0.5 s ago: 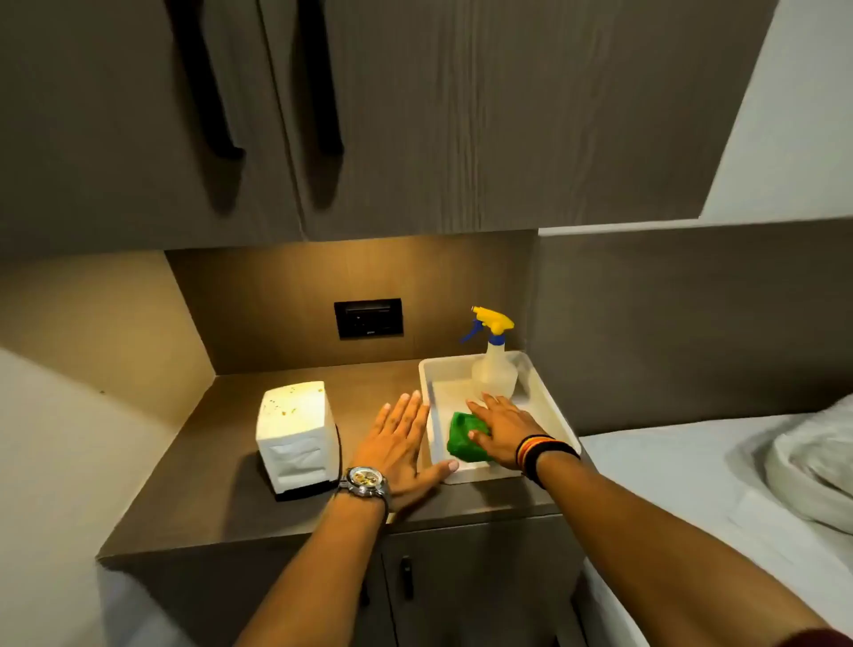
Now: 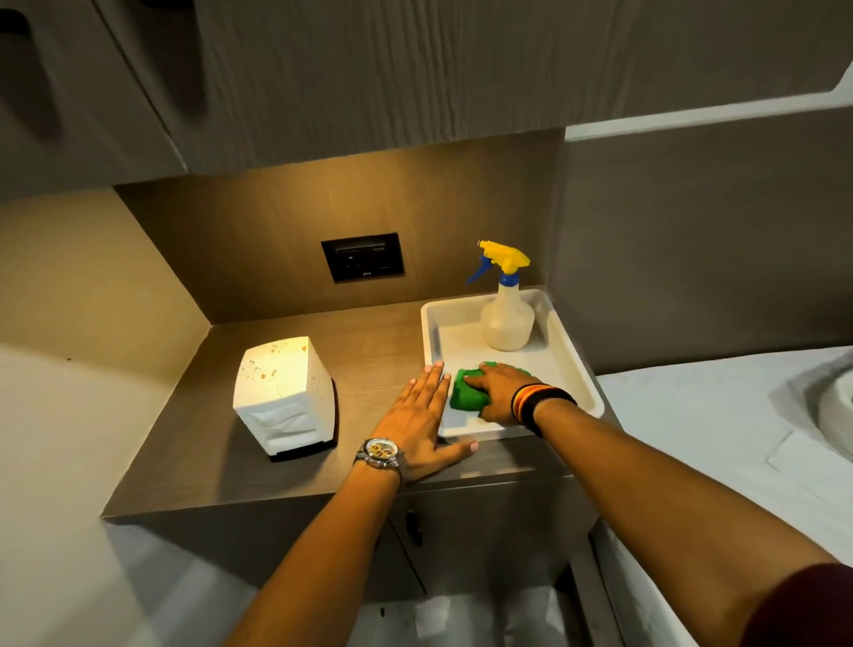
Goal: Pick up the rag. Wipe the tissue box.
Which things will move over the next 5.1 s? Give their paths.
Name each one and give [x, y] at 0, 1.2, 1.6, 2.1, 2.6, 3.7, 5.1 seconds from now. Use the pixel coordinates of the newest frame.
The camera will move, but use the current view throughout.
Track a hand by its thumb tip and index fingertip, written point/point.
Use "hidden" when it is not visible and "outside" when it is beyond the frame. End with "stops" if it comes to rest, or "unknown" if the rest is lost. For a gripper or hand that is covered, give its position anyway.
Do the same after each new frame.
green rag: [472, 388] [250, 381] [270, 367] [274, 360] [259, 376] [268, 379] [248, 356]
left hand: [476, 440]/[448, 369] [296, 424]/[240, 358] [328, 410]/[244, 376] [323, 413]/[246, 370] [319, 406]/[248, 370] [324, 411]/[251, 372] [322, 409]/[256, 370]
right hand: [479, 416]/[467, 376] [243, 418]/[249, 370] [261, 391]/[270, 352] [262, 386]/[264, 348] [271, 399]/[251, 373] [295, 400]/[256, 383] [260, 371]/[231, 363]

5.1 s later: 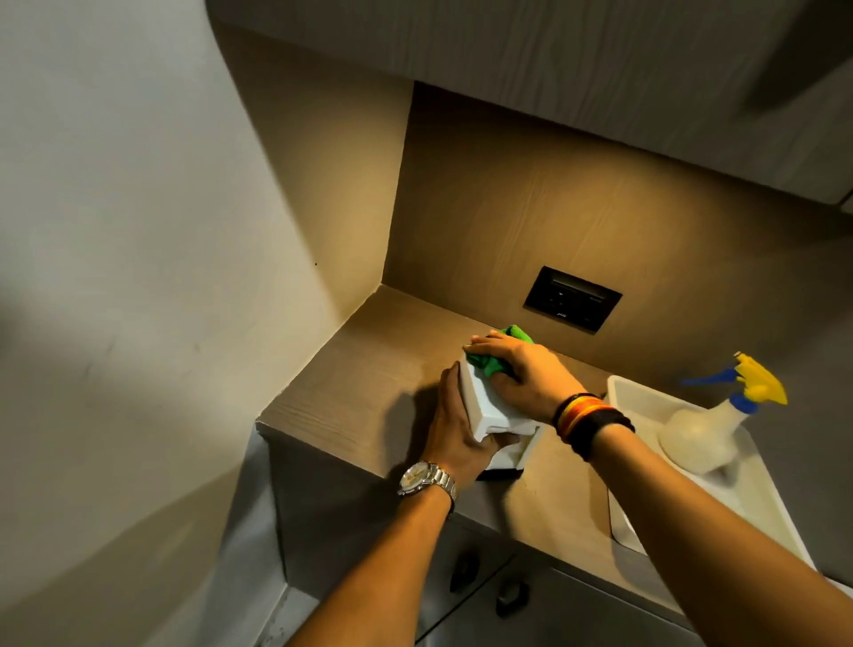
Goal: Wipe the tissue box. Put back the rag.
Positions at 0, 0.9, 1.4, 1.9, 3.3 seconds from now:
green rag: [498, 352] [587, 412] [543, 409] [534, 406] [739, 478]
left hand: [520, 437]/[463, 360] [531, 446]/[516, 334] [500, 449]/[535, 354] [495, 448]/[533, 352] [642, 482]/[649, 404]
right hand: [495, 371]/[467, 347] [589, 413]/[600, 384] [539, 414]/[553, 380] [532, 413]/[543, 380] [714, 490]/[715, 439]

